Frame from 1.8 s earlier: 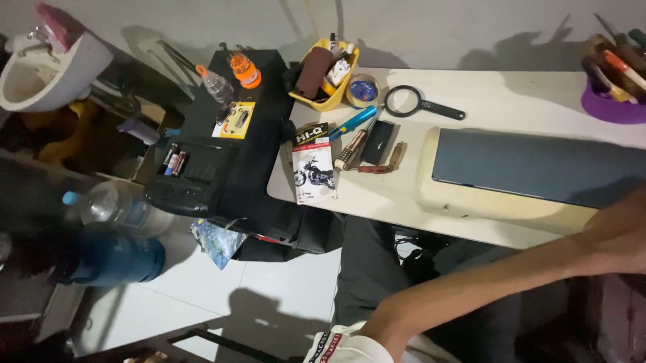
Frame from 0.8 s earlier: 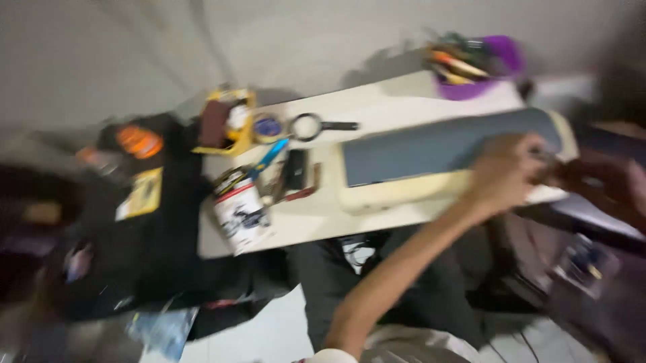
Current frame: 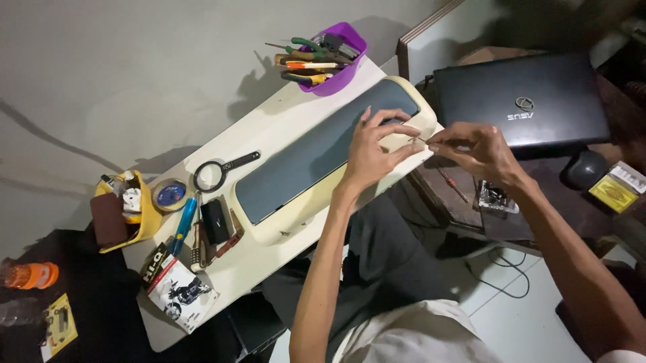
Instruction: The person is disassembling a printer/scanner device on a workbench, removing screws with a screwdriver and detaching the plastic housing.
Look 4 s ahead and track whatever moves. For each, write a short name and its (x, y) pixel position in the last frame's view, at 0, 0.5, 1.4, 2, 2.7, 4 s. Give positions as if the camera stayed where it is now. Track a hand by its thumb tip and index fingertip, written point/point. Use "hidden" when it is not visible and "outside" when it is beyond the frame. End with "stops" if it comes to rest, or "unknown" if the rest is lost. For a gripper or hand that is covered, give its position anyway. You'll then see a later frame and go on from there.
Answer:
left hand: (422, 145)/(420, 135) (409, 155)/(417, 142) (405, 151)/(411, 147) (412, 145)/(413, 142) stops
right hand: (432, 151)/(426, 144) (440, 146)/(434, 143) (433, 137)/(433, 135) (429, 141)/(427, 139) (421, 142)/(423, 144) (424, 147)/(433, 159)

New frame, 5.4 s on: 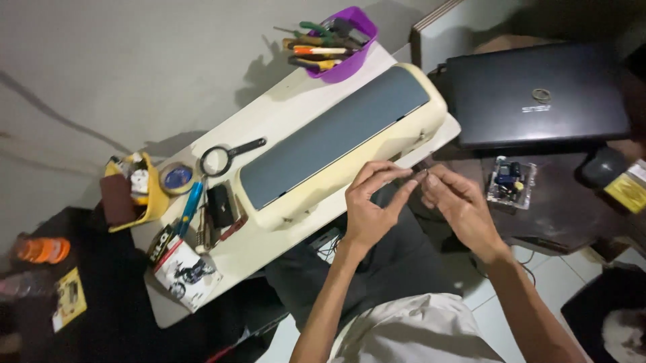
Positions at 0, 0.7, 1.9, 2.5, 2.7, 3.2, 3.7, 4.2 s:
small metal hex key: (419, 175) (377, 212) (334, 243) (307, 241) (298, 223) (288, 221) stops
left hand: (415, 181)/(412, 171) (374, 217)/(373, 205) (324, 244)/(329, 239) (301, 244)/(300, 239) (286, 243)/(283, 239) (283, 230)/(276, 224) (280, 226)/(275, 223) (284, 224)/(283, 221)
right hand: (428, 175)/(419, 186) (377, 214)/(375, 225) (343, 246)/(335, 244) (317, 244)/(313, 240) (309, 225)/(302, 224) (303, 218)/(297, 220) (300, 216)/(302, 223) (294, 218)/(304, 225)

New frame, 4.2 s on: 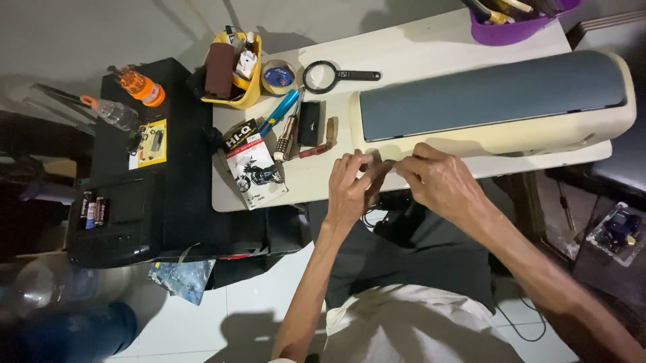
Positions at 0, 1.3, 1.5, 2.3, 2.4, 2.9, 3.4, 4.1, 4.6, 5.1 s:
small metal hex key: (393, 164) (389, 170) (390, 170) (390, 172) (390, 171) (391, 175) (396, 176) (401, 180) (405, 185) (410, 191)
left hand: (381, 169)/(383, 165) (384, 169)/(381, 174) (386, 168)/(386, 168) (382, 173)/(383, 172) (382, 174)/(377, 174) (382, 172)/(342, 138) (382, 171)/(342, 138) (383, 183)/(348, 148) (404, 192)/(355, 153) (407, 200)/(402, 191)
right hand: (400, 166)/(405, 178) (392, 180)/(392, 174) (394, 183)/(391, 176) (415, 177)/(392, 179) (417, 178)/(391, 179) (405, 174)/(390, 177) (419, 176)/(394, 179) (425, 174)/(398, 178) (422, 183)/(410, 182) (418, 195)/(413, 189)

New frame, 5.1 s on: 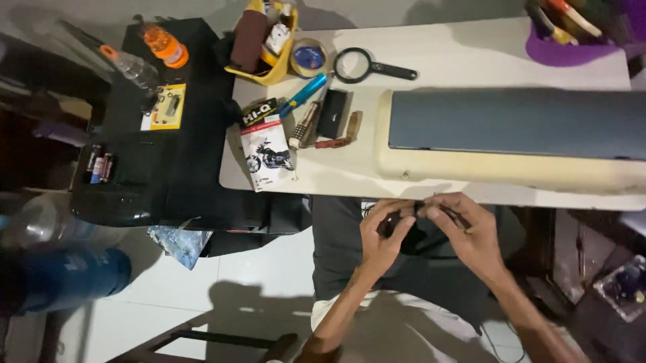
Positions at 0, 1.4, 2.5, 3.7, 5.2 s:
small metal hex key: (421, 206) (420, 196) (415, 177) (410, 178) (406, 178)
left hand: (415, 214)/(412, 203) (406, 194)/(409, 192) (407, 178)/(409, 173) (409, 175)/(410, 173) (401, 181)/(399, 177)
right hand: (428, 211)/(424, 204) (431, 198)/(428, 195) (434, 182)/(421, 182) (409, 188)/(407, 187) (432, 186)/(411, 190)

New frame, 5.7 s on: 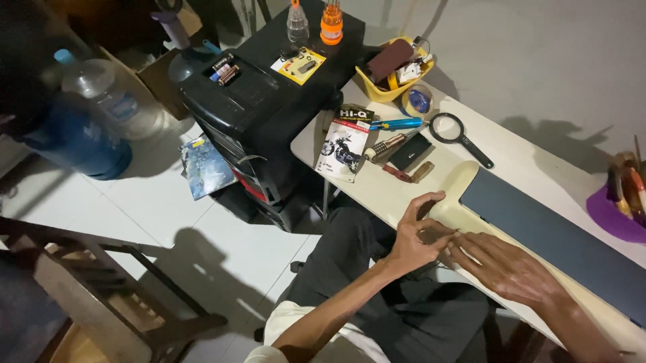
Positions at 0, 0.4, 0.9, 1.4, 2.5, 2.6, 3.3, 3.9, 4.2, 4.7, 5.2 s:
small metal hex key: (454, 234) (446, 235) (453, 241) (462, 247) (401, 209) (397, 207) (395, 195) (394, 186) stops
small reddish-brown hand tool: (398, 173) (398, 173) (398, 173) (398, 173) (398, 173) (398, 173) (409, 178) (474, 215) stops
left hand: (453, 232)/(453, 228) (447, 230)/(452, 229) (454, 230)/(453, 223) (449, 242)/(450, 238) (381, 180)/(388, 169) (379, 177)/(387, 168) (399, 186)/(407, 179) (469, 229)/(470, 222) (467, 228)/(471, 220) (465, 231)/(475, 217) (474, 229)/(469, 218)
right hand: (468, 259)/(452, 247) (464, 252)/(447, 240) (466, 237)/(458, 232) (473, 254)/(471, 247) (427, 214)/(423, 212) (412, 217)/(408, 216) (415, 220)/(425, 206) (475, 220)/(489, 203) (474, 225)/(484, 210) (472, 224)/(484, 211) (478, 220)/(480, 205)

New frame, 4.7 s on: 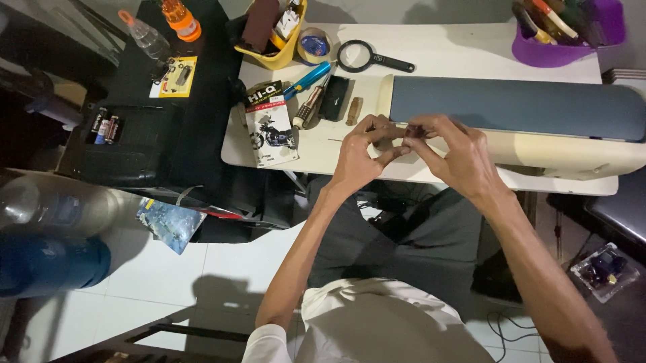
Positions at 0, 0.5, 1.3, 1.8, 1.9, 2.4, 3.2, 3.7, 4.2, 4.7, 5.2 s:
small reddish-brown hand tool: (406, 131) (404, 129) (400, 128) (404, 130) (411, 131) (595, 143) (628, 147) (627, 146) (620, 148) (624, 144) (628, 145)
left hand: (406, 148)/(407, 131) (411, 142)/(403, 135) (412, 138)/(405, 136) (413, 141)/(405, 135) (418, 144)/(411, 137) (578, 167)/(569, 167) (626, 166)/(616, 162) (629, 166)/(615, 161) (635, 167)/(612, 160) (638, 157)/(605, 156) (635, 162)/(608, 156)
right hand: (406, 139)/(408, 122) (408, 133)/(402, 118) (399, 137)/(405, 125) (406, 133)/(407, 119) (413, 136)/(413, 125) (598, 149)/(616, 133) outside (645, 151)/outside (634, 152)/outside (636, 149)/(644, 138) (637, 147)/outside

